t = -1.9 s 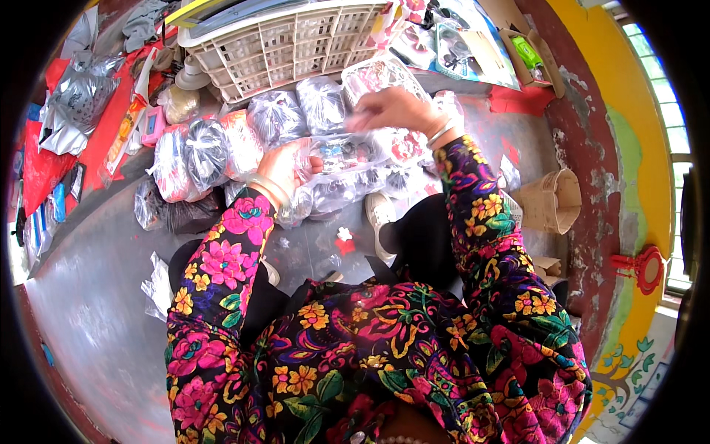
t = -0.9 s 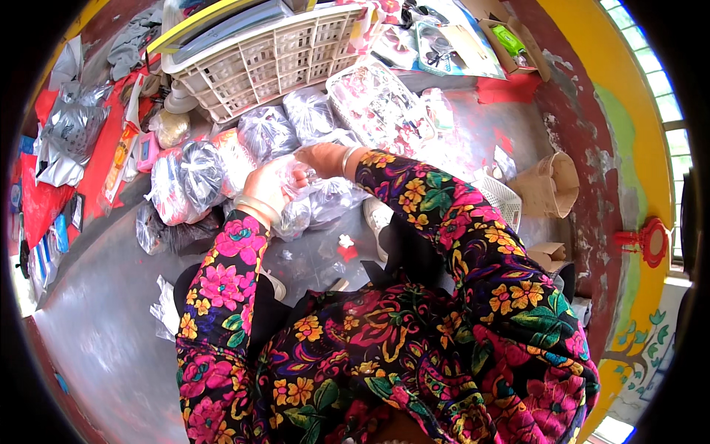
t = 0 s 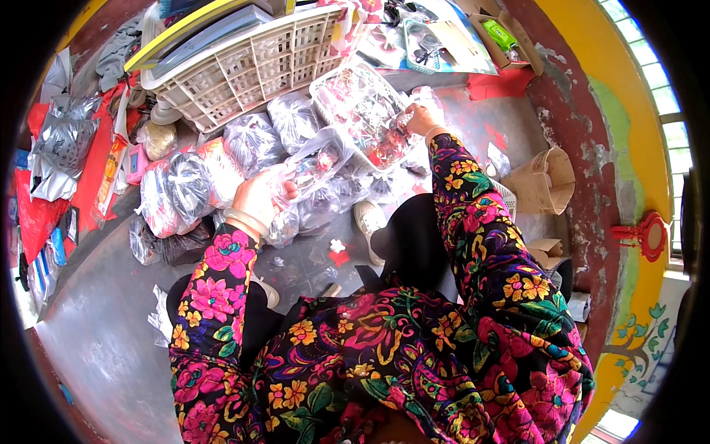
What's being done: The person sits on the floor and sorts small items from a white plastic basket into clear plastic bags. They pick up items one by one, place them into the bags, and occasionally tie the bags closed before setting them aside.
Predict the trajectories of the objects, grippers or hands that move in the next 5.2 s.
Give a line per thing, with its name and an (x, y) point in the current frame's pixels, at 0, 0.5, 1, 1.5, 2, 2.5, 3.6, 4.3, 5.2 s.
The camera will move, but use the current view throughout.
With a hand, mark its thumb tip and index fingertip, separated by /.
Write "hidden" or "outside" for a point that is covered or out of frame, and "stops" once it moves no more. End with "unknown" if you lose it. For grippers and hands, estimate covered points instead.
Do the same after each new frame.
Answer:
small dark hair clip: (403, 120) (401, 133) (324, 156) hidden hidden hidden hidden hidden hidden
left hand: (273, 168)/(287, 167) (274, 169)/(290, 172) (278, 174)/(295, 175) (271, 168)/(285, 172) (280, 165)/(289, 172) (290, 165)/(302, 169) (277, 161)/(289, 160) (278, 160)/(292, 165) (276, 161)/(288, 166)
right hand: (402, 126)/(407, 114) (408, 140)/(410, 129) (329, 160)/(330, 148) (325, 174)/(321, 171) (331, 162)/(331, 160) (390, 106)/(389, 104) (330, 152)/(326, 147) (324, 143)/(323, 141) (329, 131)/(323, 131)

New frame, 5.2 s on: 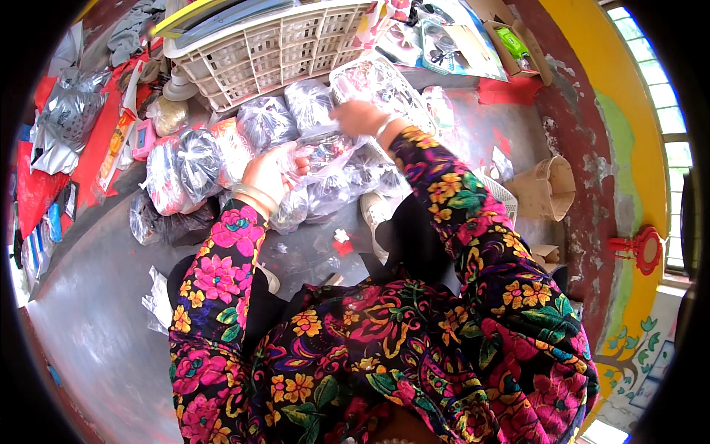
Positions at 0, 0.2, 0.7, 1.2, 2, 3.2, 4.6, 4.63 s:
small red hair clip: hidden hidden (402, 130) (405, 129) (325, 147) hidden hidden hidden
left hand: (290, 144)/(302, 150) (291, 144)/(301, 149) (285, 143)/(294, 150) (290, 143)/(300, 150) (282, 159)/(295, 159) (285, 149)/(298, 151) stops
right hand: (343, 120)/(336, 120) (423, 103)/(423, 100) (407, 134)/(414, 122) (406, 132)/(414, 128) (338, 145)/(335, 143) (404, 101)/(402, 99) (327, 148)/(326, 146) (322, 148)/(322, 146)

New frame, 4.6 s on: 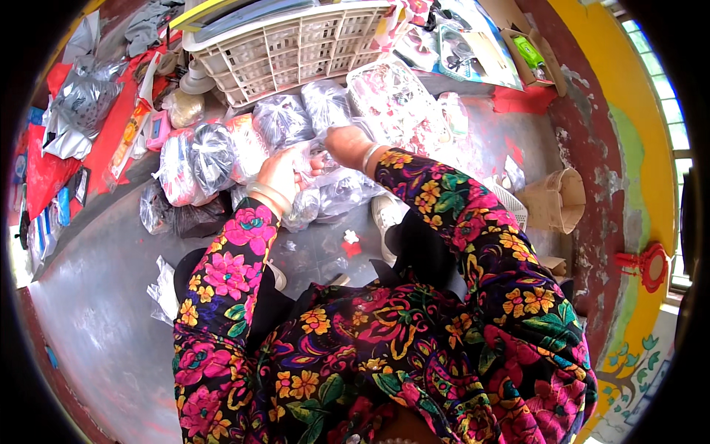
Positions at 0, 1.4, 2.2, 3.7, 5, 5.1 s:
clear plastic tray in a clear bag: (326, 158) (338, 150) (338, 150) (329, 158) (337, 152) (334, 153)
right hand: (335, 149)/(335, 146) (417, 86)/(416, 86) (419, 93)/(421, 97) (335, 153)/(332, 149) (383, 106)/(397, 93) (386, 103)/(393, 98)

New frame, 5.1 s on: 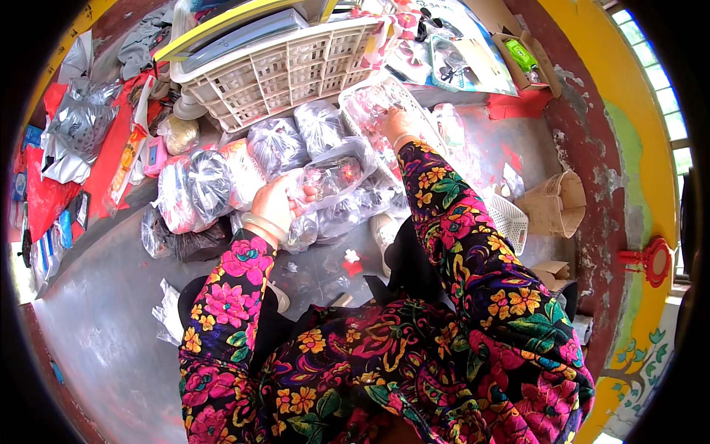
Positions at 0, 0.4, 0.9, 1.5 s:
small decorated hair clip: hidden (403, 111) (341, 162) hidden
right hand: (382, 121)/(390, 115) (408, 117)/(407, 116) (354, 159)/(348, 163) (332, 179)/(330, 177)

